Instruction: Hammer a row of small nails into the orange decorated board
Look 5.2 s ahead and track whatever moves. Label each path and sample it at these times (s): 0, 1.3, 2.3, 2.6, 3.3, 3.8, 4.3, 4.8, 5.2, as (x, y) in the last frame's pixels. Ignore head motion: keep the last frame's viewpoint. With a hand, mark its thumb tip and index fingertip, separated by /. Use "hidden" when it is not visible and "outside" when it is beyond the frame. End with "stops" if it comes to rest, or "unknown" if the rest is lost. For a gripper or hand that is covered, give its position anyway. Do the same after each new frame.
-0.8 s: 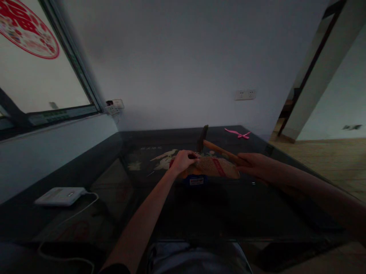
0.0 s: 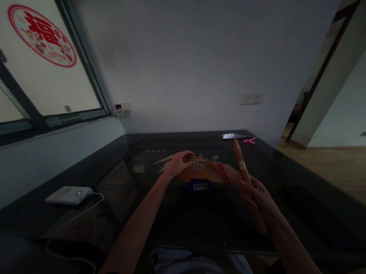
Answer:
wooden-handled hammer: (242, 167) (243, 173) (241, 173) (241, 173) (240, 173) (240, 173) (240, 173) (241, 169) (238, 161)
small metal nail: hidden (161, 155) (204, 162) stops
left hand: (194, 162)/(193, 156) (162, 158)/(163, 154) (205, 160)/(205, 158) (206, 161)/(205, 159) stops
right hand: (239, 181)/(240, 182) (239, 182)/(240, 183) (237, 183)/(238, 185) (236, 183)/(238, 184) (236, 183)/(237, 184) (235, 183)/(237, 184) (236, 184)/(237, 185) (236, 180)/(238, 181) (244, 179)/(250, 179)

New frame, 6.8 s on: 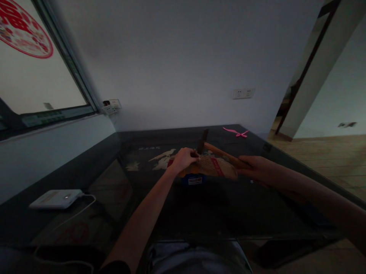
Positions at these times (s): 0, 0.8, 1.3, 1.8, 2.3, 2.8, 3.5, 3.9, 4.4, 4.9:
wooden-handled hammer: (228, 157) (251, 164) (260, 166) (263, 172) (277, 183) (250, 185) (225, 171) stops
orange decorated board: (203, 167) (203, 167) (203, 167) (203, 166) (215, 157) (221, 153) (228, 149) stops
blue box with label: (194, 180) (194, 180) (194, 180) (196, 180) (208, 169) (213, 165) (219, 160) stops
left hand: (199, 159)/(199, 158) (183, 155)/(182, 148) (172, 179)/(173, 171) (189, 182)/(186, 168) (203, 172)/(200, 161) unknown
right hand: (235, 174)/(240, 173) (248, 178)/(248, 178) (254, 186)/(253, 184) (271, 187)/(260, 187) (285, 199)/(278, 195) (261, 191)/(261, 187) (230, 174)/(231, 169) stops

